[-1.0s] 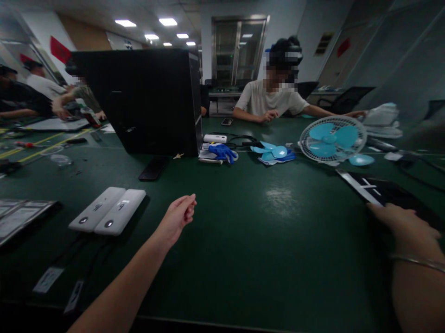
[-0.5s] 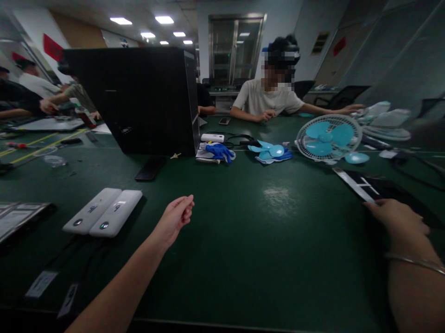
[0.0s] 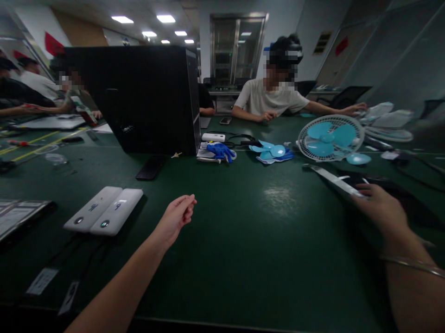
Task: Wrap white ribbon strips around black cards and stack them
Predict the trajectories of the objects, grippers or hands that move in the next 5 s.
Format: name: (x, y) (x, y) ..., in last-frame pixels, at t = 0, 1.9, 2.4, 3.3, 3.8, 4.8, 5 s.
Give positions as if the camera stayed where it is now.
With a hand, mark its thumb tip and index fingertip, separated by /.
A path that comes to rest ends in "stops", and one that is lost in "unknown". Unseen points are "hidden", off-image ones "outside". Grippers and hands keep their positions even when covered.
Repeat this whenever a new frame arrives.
white flat ribbon strip: (343, 185) (255, 240) (250, 248) (249, 253) (244, 248) (238, 227) (237, 227)
glossy black rectangular panel: (399, 201) hidden (263, 182) (227, 214) stops
left hand: (195, 196)/(196, 202) (213, 224)/(215, 227) (211, 241)/(211, 242) (208, 238)/(206, 240) (210, 236)/(209, 239) (204, 214)/(207, 219) (206, 219)/(208, 220)

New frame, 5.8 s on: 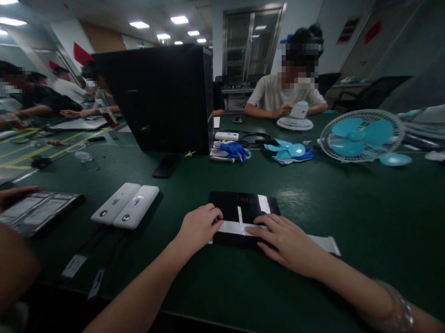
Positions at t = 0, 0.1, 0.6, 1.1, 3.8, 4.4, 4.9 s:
white flat ribbon strip: (256, 230) (256, 231) (256, 230) (256, 231) (416, 192) (274, 204) (272, 238)
left hand: (223, 221)/(222, 220) (223, 222)/(221, 220) (223, 222)/(221, 220) (218, 204)/(214, 212) (209, 196)/(209, 207) (211, 196)/(220, 198) (228, 227)/(233, 226)
right hand: (262, 243)/(248, 229) (260, 246)/(245, 226) (253, 257)/(242, 229) (254, 254)/(243, 226) (403, 196)/(429, 205) (301, 215)/(285, 196) (329, 196)/(326, 188)

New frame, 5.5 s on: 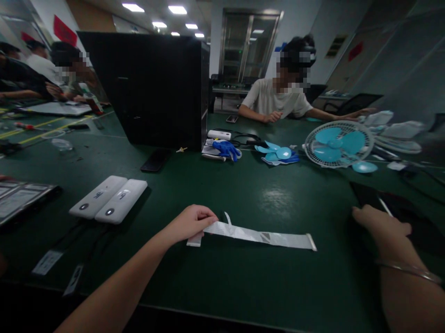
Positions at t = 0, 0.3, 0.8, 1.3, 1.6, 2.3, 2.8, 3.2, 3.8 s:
white flat ribbon strip: (253, 236) (250, 236) (252, 238) (250, 252) (249, 270) (245, 232) (246, 234) stops
glossy black rectangular panel: (394, 211) (355, 203) (340, 201) (256, 202) (236, 224) (232, 222) stops
left hand: (217, 219)/(217, 223) (215, 218)/(214, 224) (217, 220)/(214, 225) (215, 248)/(209, 248) (210, 261)/(215, 259) (218, 225)/(219, 228) (220, 231)/(210, 232) (218, 232)/(209, 225) (209, 200)/(203, 211)
right hand: (355, 206)/(365, 211) (326, 196)/(336, 197) (313, 198)/(329, 193) (268, 232)/(255, 203) (262, 259)/(236, 224) (255, 240)/(233, 231) (256, 242)/(233, 235) (250, 244)/(233, 236) (251, 249)/(240, 212)

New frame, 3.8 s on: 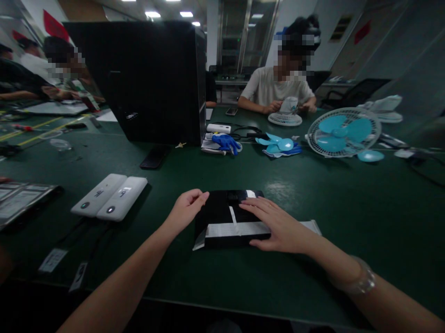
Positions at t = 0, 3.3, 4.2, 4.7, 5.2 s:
white flat ribbon strip: (250, 228) (351, 177) (257, 213) (258, 213) (262, 222)
glossy black rectangular panel: (233, 216) (407, 199) (407, 199) (408, 201) (319, 179)
left hand: (209, 194)/(204, 206) (203, 188)/(205, 198) (215, 213)/(219, 205) (216, 211)/(219, 207) (218, 219)/(218, 216)
right hand: (254, 242)/(241, 205) (356, 185)/(363, 179) (300, 190)/(299, 179) (371, 191)/(390, 197) (310, 191)/(302, 180)

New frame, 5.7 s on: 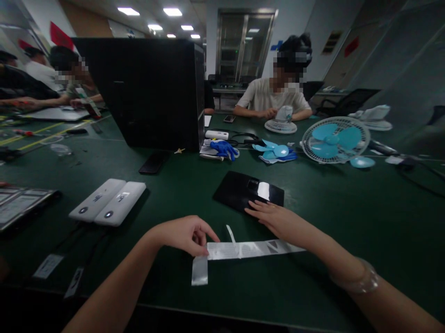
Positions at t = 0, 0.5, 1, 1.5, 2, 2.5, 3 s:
white flat ribbon strip: (250, 249) (256, 270) (250, 235) (244, 227) stops
glossy black rectangular panel: (248, 195) (231, 217) stops
left hand: (207, 257)/(219, 246) (205, 261)/(207, 257) (211, 237)/(210, 235) (208, 218)/(206, 221) (209, 222)/(205, 221) (211, 214)/(202, 214) (208, 205)/(201, 211)
right hand: (262, 221)/(245, 210) (258, 250)/(229, 246) (251, 242)/(237, 216) (245, 232)/(229, 223) (241, 236)/(229, 225) (240, 241)/(228, 223) (247, 245)/(235, 207)

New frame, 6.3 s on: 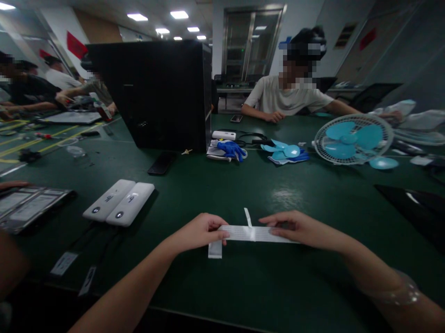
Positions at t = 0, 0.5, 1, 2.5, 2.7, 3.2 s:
white flat ribbon strip: (267, 235) (270, 239) (269, 235) (268, 270) (270, 269) (257, 239)
glossy black rectangular panel: (419, 213) (395, 208) (385, 206) (244, 221) stops
left hand: (230, 236)/(233, 234) (226, 228)/(227, 231) (225, 226)/(226, 229) (227, 246)/(224, 248) (227, 238)/(224, 240) (228, 227)/(226, 231)

